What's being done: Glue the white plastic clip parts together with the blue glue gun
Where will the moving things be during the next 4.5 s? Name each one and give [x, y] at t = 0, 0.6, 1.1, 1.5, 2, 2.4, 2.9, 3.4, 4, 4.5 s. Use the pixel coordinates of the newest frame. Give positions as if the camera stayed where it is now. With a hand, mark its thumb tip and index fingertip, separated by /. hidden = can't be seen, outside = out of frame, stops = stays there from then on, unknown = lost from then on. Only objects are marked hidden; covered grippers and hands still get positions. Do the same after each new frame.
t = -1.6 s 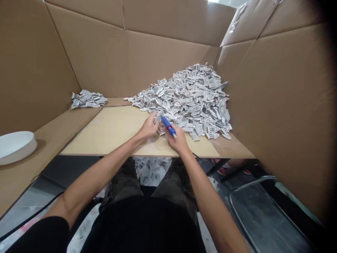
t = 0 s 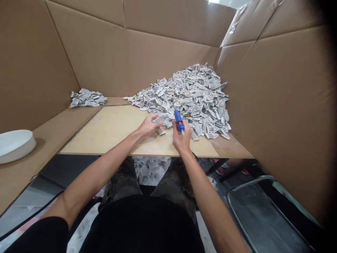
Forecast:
blue glue gun: [179, 121] [181, 120] [183, 119] [184, 119] [179, 121] [176, 121] [173, 122] [173, 122] [173, 122] [169, 126]
white plastic clip: [158, 119] [164, 125] [166, 122] [167, 121] [164, 120] [160, 119] stops
left hand: [166, 123]/[161, 118] [168, 132]/[168, 126] [168, 128]/[166, 125] [167, 125]/[166, 124] [168, 119]/[162, 123] [162, 118]/[159, 122] stops
right hand: [174, 120]/[178, 129] [174, 121]/[178, 126] [175, 120]/[177, 124] [176, 120]/[178, 124] [171, 121]/[174, 125] [172, 119]/[171, 128] [169, 121]/[169, 131] [168, 121]/[169, 131] [167, 122]/[170, 132] [162, 127]/[168, 134]

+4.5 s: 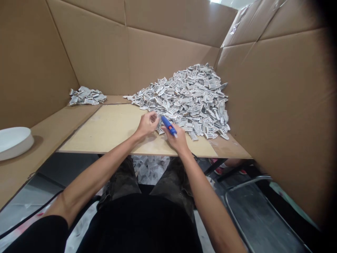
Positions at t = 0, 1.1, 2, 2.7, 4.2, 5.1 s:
blue glue gun: [168, 125] [168, 125] [168, 125] [154, 128] [167, 121] [167, 121]
white plastic clip: [158, 118] [90, 92] hidden hidden hidden hidden
white plastic clip: [160, 131] [160, 131] [152, 118] [133, 111] [154, 117] [158, 122]
left hand: [161, 118]/[157, 121] [107, 91]/[99, 94] [152, 121]/[150, 118] [138, 111]/[134, 109] [161, 121]/[155, 117] [166, 126]/[162, 129]
right hand: [162, 126]/[168, 133] [163, 124]/[169, 132] [164, 131]/[165, 130] [157, 136]/[155, 132] [162, 123]/[163, 125] [163, 124]/[164, 126]

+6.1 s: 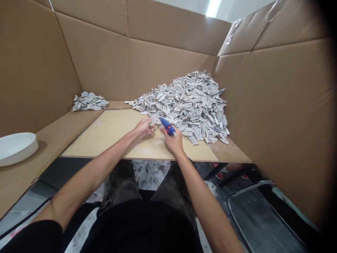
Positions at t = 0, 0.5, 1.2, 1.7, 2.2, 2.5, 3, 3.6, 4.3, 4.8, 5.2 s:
white plastic clip: [154, 121] [154, 121] [155, 122] [155, 122] [154, 120] [153, 120] [155, 125] [155, 125] [157, 127] [161, 133] [161, 133]
left hand: [156, 117]/[153, 122] [158, 124]/[156, 124] [157, 124]/[155, 127] [160, 123]/[156, 128] [161, 122]/[156, 123] [156, 120]/[151, 119] [157, 121]/[153, 123] [158, 122]/[154, 124] [161, 123]/[155, 126] [163, 128]/[161, 131] [164, 129]/[162, 132]

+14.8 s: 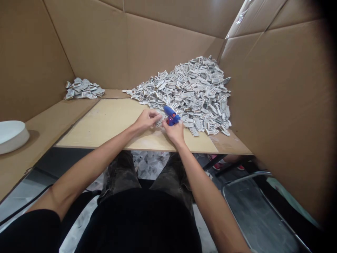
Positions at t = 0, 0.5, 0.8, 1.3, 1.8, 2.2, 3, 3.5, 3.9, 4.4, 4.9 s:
left hand: [164, 116]/[161, 121] [161, 117]/[161, 116] [161, 118]/[161, 119] [160, 119]/[161, 121] [161, 119]/[162, 122] [161, 119]/[161, 120] [150, 113]/[151, 112] [153, 115]/[157, 116] [165, 124]/[161, 122] [157, 116]/[157, 120] [153, 116]/[150, 120]

